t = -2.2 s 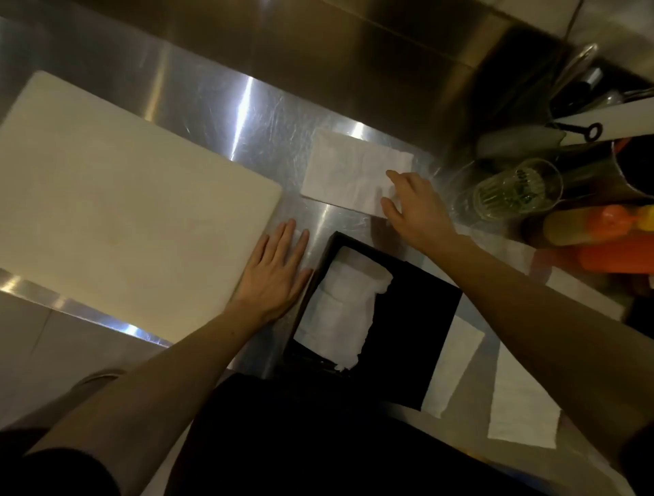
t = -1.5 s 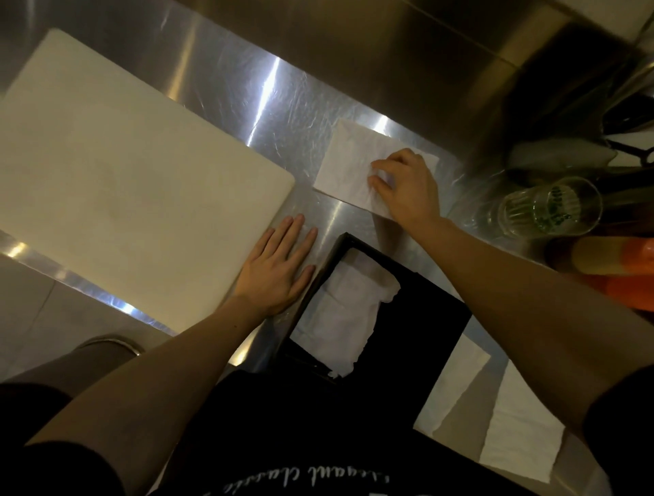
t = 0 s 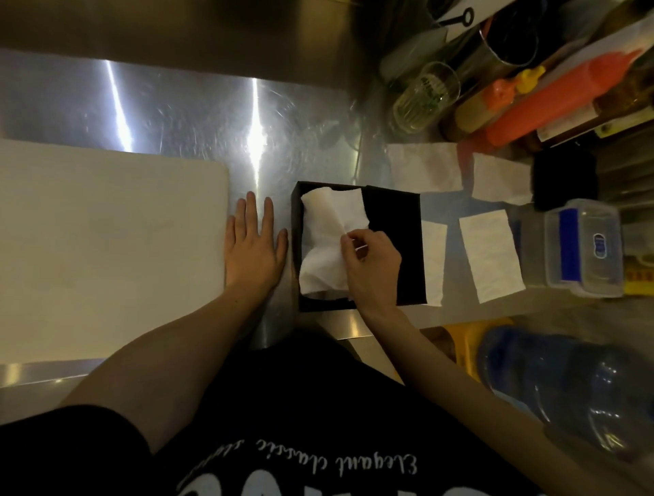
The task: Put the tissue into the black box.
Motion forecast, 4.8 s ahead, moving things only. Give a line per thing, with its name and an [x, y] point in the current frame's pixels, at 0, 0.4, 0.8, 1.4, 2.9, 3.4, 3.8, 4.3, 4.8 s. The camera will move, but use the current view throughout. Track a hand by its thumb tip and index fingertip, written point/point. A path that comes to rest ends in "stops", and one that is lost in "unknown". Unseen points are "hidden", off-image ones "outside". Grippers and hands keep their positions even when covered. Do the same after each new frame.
white tissue sheet: [333, 241] [327, 242] [331, 243] [321, 246] [305, 250] [305, 250] [305, 250] [305, 250] hidden
white tissue sheet: [425, 167] [425, 167] [425, 167] [425, 167] [422, 167] [428, 174] [405, 205] [340, 241] [327, 241]
right hand: [346, 236]/[348, 235] [326, 240]/[339, 224] [303, 246]/[318, 210] [307, 232]/[325, 201] [425, 171]/[420, 167] [438, 172]/[434, 170] [418, 201]/[416, 195] [358, 231]/[358, 229] [324, 242]/[336, 216]

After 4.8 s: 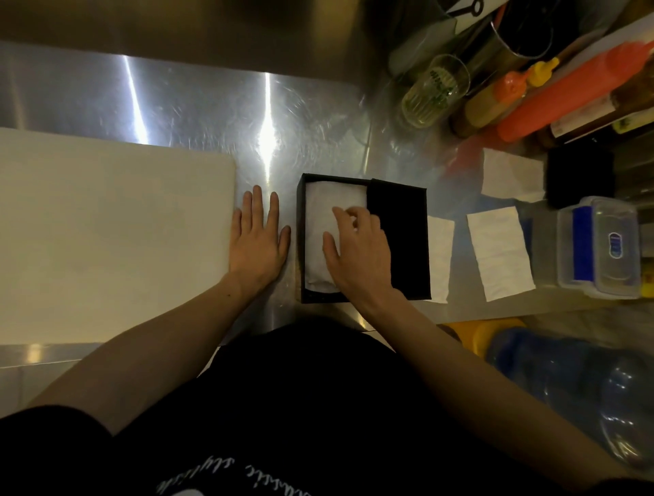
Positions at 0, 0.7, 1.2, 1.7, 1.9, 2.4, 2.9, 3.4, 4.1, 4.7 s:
white tissue sheet: [440, 259] [440, 259] [440, 259] [440, 259] [440, 259] [438, 257] [439, 257] [456, 244] [360, 235] [330, 238]
left hand: [285, 228]/[269, 195] [283, 228]/[268, 196] [280, 227]/[265, 195] [283, 238]/[268, 207] [283, 255]/[270, 219] [281, 280]/[269, 226] [284, 281]/[270, 225] [284, 264]/[271, 226] stops
right hand: [328, 233]/[340, 208] [305, 235]/[314, 202] [354, 231]/[368, 202] [448, 262]/[454, 256] [445, 259]/[450, 257] [436, 256]/[442, 246] [444, 255]/[442, 255] [472, 247]/[468, 246] [374, 221]/[375, 224] [322, 242]/[330, 215]

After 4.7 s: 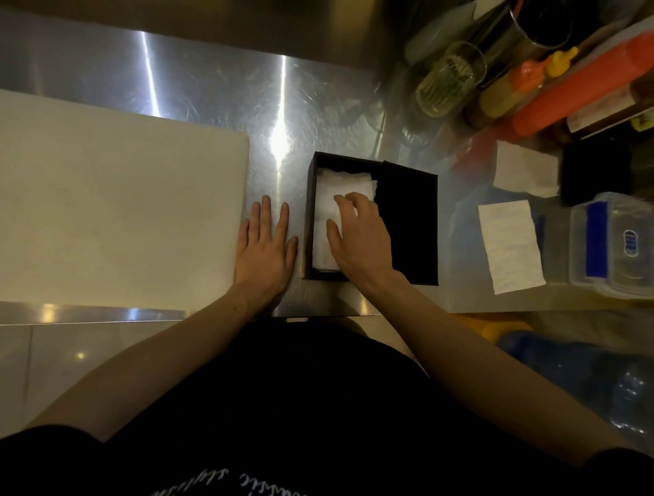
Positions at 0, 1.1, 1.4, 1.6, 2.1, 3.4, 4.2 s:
white tissue sheet: [512, 246] [512, 246] [512, 246] [512, 246] [508, 242] [357, 214] [341, 217]
left hand: [291, 238]/[279, 205] [290, 240]/[277, 208] [290, 253]/[280, 214] [295, 262]/[281, 217] [297, 266]/[280, 218] [293, 249]/[282, 217] [290, 250]/[280, 218]
right hand: [331, 220]/[340, 194] [437, 225]/[448, 205] [497, 246]/[508, 238] [510, 246]/[517, 240] [511, 242]/[509, 244] [366, 204]/[362, 208] [332, 230]/[333, 212]

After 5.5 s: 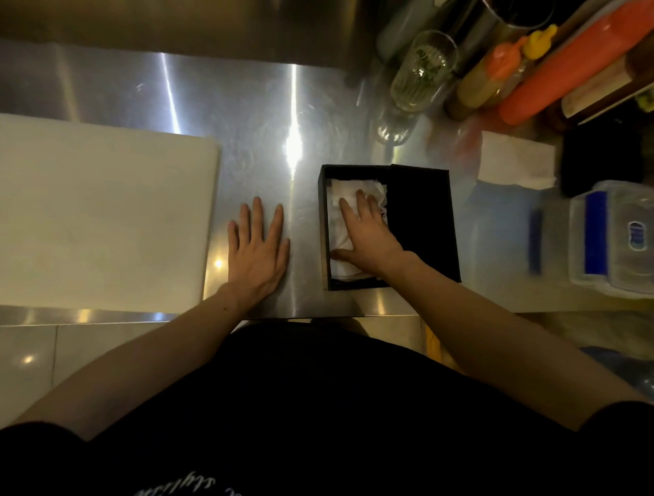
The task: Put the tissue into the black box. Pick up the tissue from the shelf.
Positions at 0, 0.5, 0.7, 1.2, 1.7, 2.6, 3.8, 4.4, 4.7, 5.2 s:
white tissue sheet: [357, 227] [376, 232] [376, 232] [376, 232] [376, 232] hidden hidden hidden hidden hidden
white tissue sheet: [517, 161] [517, 161] [517, 161] [518, 160] [504, 163] [385, 218] [383, 225] [394, 249] stops
black box: [388, 226] [388, 226] [388, 226] [388, 226] [388, 226] [388, 226] [414, 228] [420, 241] stops
left hand: [285, 239]/[274, 207] [317, 224]/[306, 194] [319, 223]/[307, 193] [319, 223]/[307, 195] [320, 222]/[307, 194] [320, 223]/[309, 192] [316, 230]/[309, 195] [289, 202]/[283, 175] [235, 186]/[215, 161] outside
right hand: [331, 252]/[345, 195] [403, 201]/[408, 170] [480, 173]/[482, 156] [518, 168]/[517, 160] [514, 170]/[512, 169] [388, 214]/[391, 214] [358, 233]/[369, 200] [345, 190]/[350, 164] [291, 148]/[283, 112] outside

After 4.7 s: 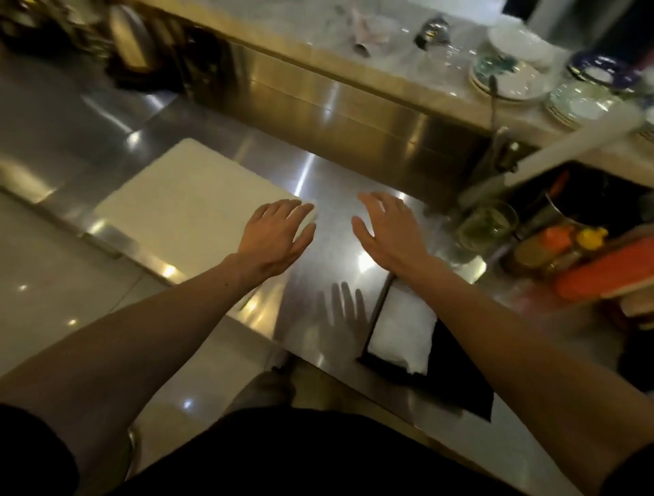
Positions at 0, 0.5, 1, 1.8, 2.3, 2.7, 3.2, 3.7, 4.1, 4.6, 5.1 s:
left hand: [307, 225]/[302, 210] [29, 311]/[16, 280] unknown
right hand: [353, 218]/[358, 198] [112, 248]/[91, 210] unknown

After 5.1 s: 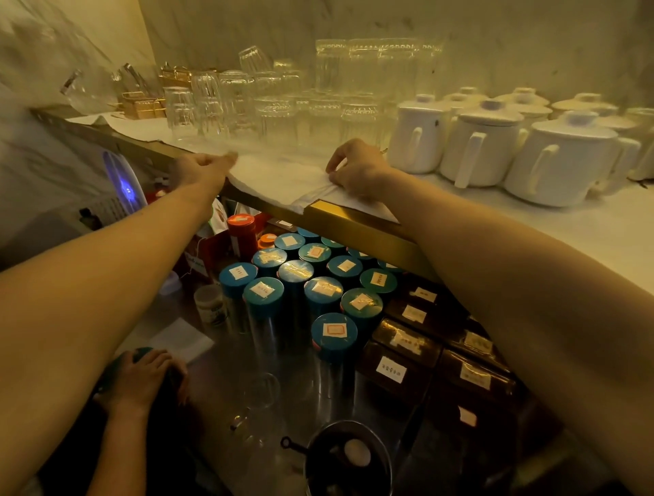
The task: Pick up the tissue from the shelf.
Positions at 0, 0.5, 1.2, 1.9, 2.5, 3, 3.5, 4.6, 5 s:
stack of white tissues: [283, 179] [299, 185] [224, 362] hidden hidden hidden hidden hidden hidden
left hand: [234, 153]/[229, 161] [246, 178]/[244, 171] [72, 409]/[75, 373] unknown
right hand: [335, 174]/[329, 172] [355, 173]/[345, 170] [335, 345]/[315, 326] unknown

